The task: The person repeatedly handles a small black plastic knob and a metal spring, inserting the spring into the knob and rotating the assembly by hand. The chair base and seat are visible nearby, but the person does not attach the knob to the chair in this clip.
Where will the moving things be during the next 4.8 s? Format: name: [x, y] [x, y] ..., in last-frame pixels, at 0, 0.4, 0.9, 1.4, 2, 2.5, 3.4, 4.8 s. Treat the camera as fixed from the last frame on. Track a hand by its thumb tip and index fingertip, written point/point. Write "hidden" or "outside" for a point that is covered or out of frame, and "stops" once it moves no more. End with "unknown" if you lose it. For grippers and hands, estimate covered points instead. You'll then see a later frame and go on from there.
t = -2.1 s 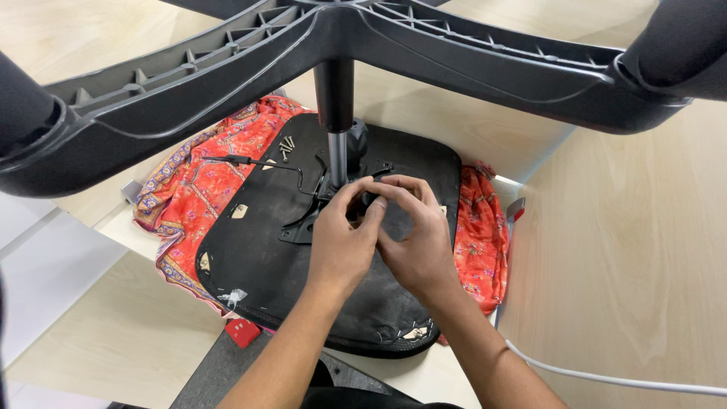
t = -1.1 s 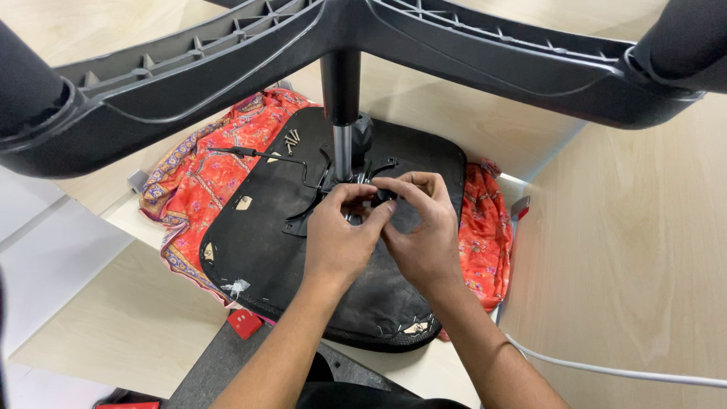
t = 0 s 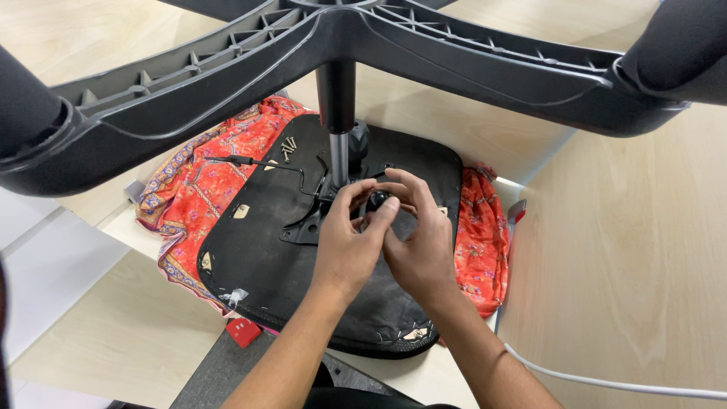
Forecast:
left hand: [391, 202]/[376, 184] [391, 213]/[369, 203] [392, 214]/[370, 201] [391, 202]/[368, 191] [377, 193]/[372, 178] [376, 195]/[370, 180] [382, 204]/[361, 189] [367, 194]/[375, 186]
right hand: [378, 218]/[384, 176] [377, 223]/[376, 189] [378, 224]/[373, 192] [376, 218]/[378, 182] [373, 216]/[375, 181] [370, 214]/[373, 183] [366, 224]/[373, 189] [368, 218]/[365, 187]

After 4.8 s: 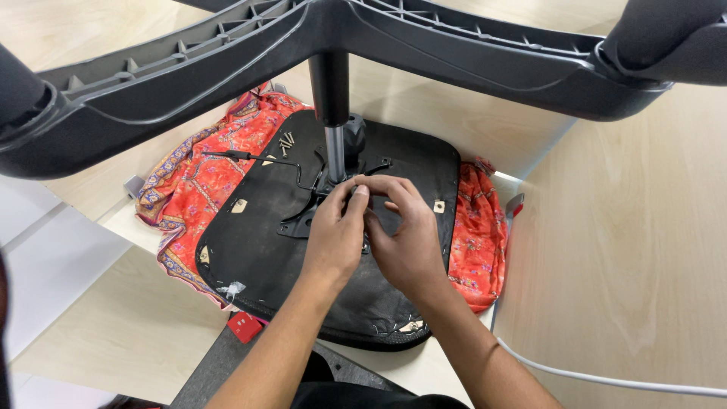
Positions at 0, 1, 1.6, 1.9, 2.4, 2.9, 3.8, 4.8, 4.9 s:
left hand: [364, 188]/[373, 181] [384, 198]/[368, 181] [371, 190]/[366, 173] [379, 198]/[370, 193] [381, 197]/[372, 191] [390, 205]/[376, 195] [379, 204]/[366, 197] [380, 204]/[362, 196] [374, 194]/[365, 180]
right hand: [364, 212]/[361, 181] [364, 208]/[377, 186] [365, 205]/[365, 175] [369, 207]/[371, 175] [376, 205]/[374, 174] [372, 220]/[363, 184] [371, 213]/[372, 177] stops

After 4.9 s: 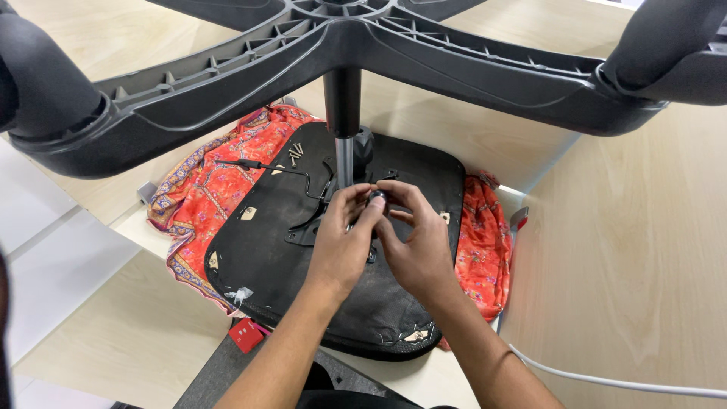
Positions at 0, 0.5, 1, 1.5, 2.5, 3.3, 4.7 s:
black knob-handled screwdriver: [377, 199] [374, 202] [376, 201] [380, 195] [373, 200] [377, 202] [388, 209]
left hand: [382, 202]/[373, 188] [384, 209]/[368, 195] [388, 205]/[372, 195] [383, 205]/[373, 187] [383, 200]/[376, 184] [379, 206]/[373, 196] [367, 255]/[368, 249]

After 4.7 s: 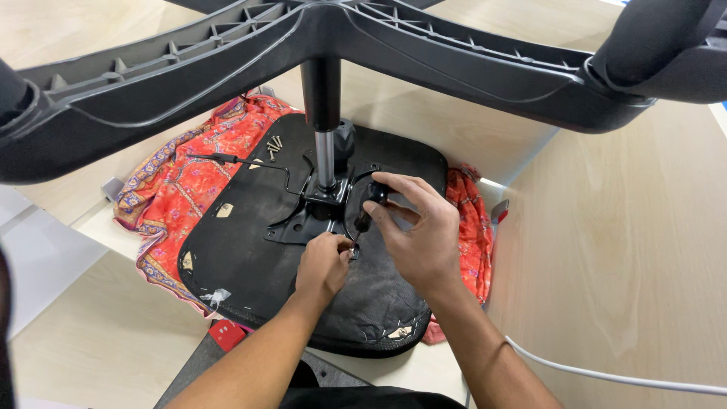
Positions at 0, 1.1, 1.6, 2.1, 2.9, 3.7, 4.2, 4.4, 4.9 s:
black knob-handled screwdriver: [370, 206] [373, 207] [365, 207] [355, 208] [360, 199] [352, 196] [354, 195] [362, 208] [360, 201]
left hand: [349, 253]/[351, 246] [352, 256]/[352, 250] [353, 255]/[353, 252] [352, 251]/[352, 245] [356, 187]/[361, 155] [365, 195]/[355, 174] [364, 194]/[351, 165] [374, 214]/[353, 193] [369, 200]/[362, 184]
right hand: [367, 208]/[372, 176] [372, 207]/[377, 176] [365, 210]/[366, 178] [361, 210]/[354, 178] [362, 214]/[352, 172] [354, 213]/[352, 180] [355, 213]/[353, 177] [360, 222]/[354, 186] [357, 215]/[354, 179]

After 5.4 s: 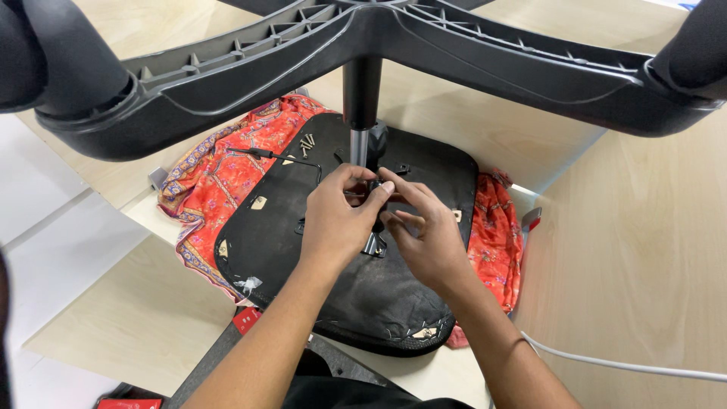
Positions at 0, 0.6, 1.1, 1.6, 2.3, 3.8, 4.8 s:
black knob-handled screwdriver: [378, 193] [375, 198] [389, 202] [389, 208] [389, 211] [433, 201] [413, 205]
left hand: [389, 187]/[373, 183] [394, 185]/[364, 186] [419, 197]/[370, 205] [388, 209]/[400, 177] [407, 214]/[388, 196] [368, 198]/[383, 180] [381, 222]/[404, 194]
right hand: [394, 221]/[385, 176] [396, 226]/[390, 196] [388, 222]/[397, 197] [384, 224]/[384, 187] [385, 224]/[394, 207] [422, 197]/[437, 182] [397, 211]/[408, 196]

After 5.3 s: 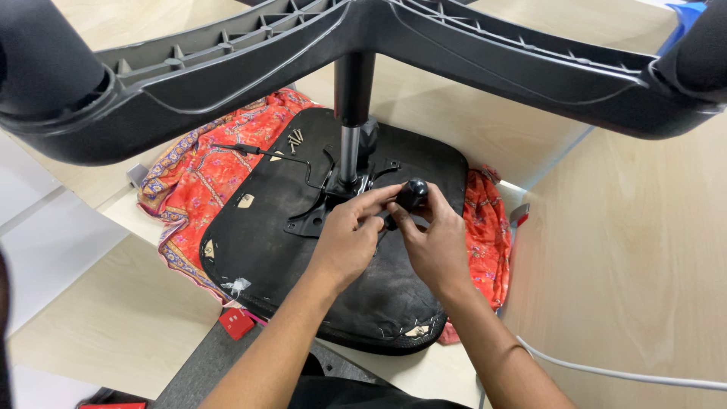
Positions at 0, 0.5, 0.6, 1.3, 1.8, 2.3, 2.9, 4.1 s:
black knob-handled screwdriver: [409, 198] [407, 193] [407, 190] [400, 190] [405, 188] [409, 199] [402, 198] [390, 192]
left hand: [377, 221]/[399, 189] [398, 201]/[406, 173] [406, 198]/[403, 172] [414, 195]/[403, 177] [402, 190]/[410, 166] [421, 203]/[401, 183] [423, 205]/[409, 187] [409, 188]/[403, 180]
right hand: [391, 204]/[404, 190] [395, 208]/[410, 188] [399, 209]/[415, 189] [398, 210]/[400, 191] [398, 203]/[400, 189] [404, 209]/[411, 195] [392, 217]/[401, 203] [386, 217]/[385, 203]

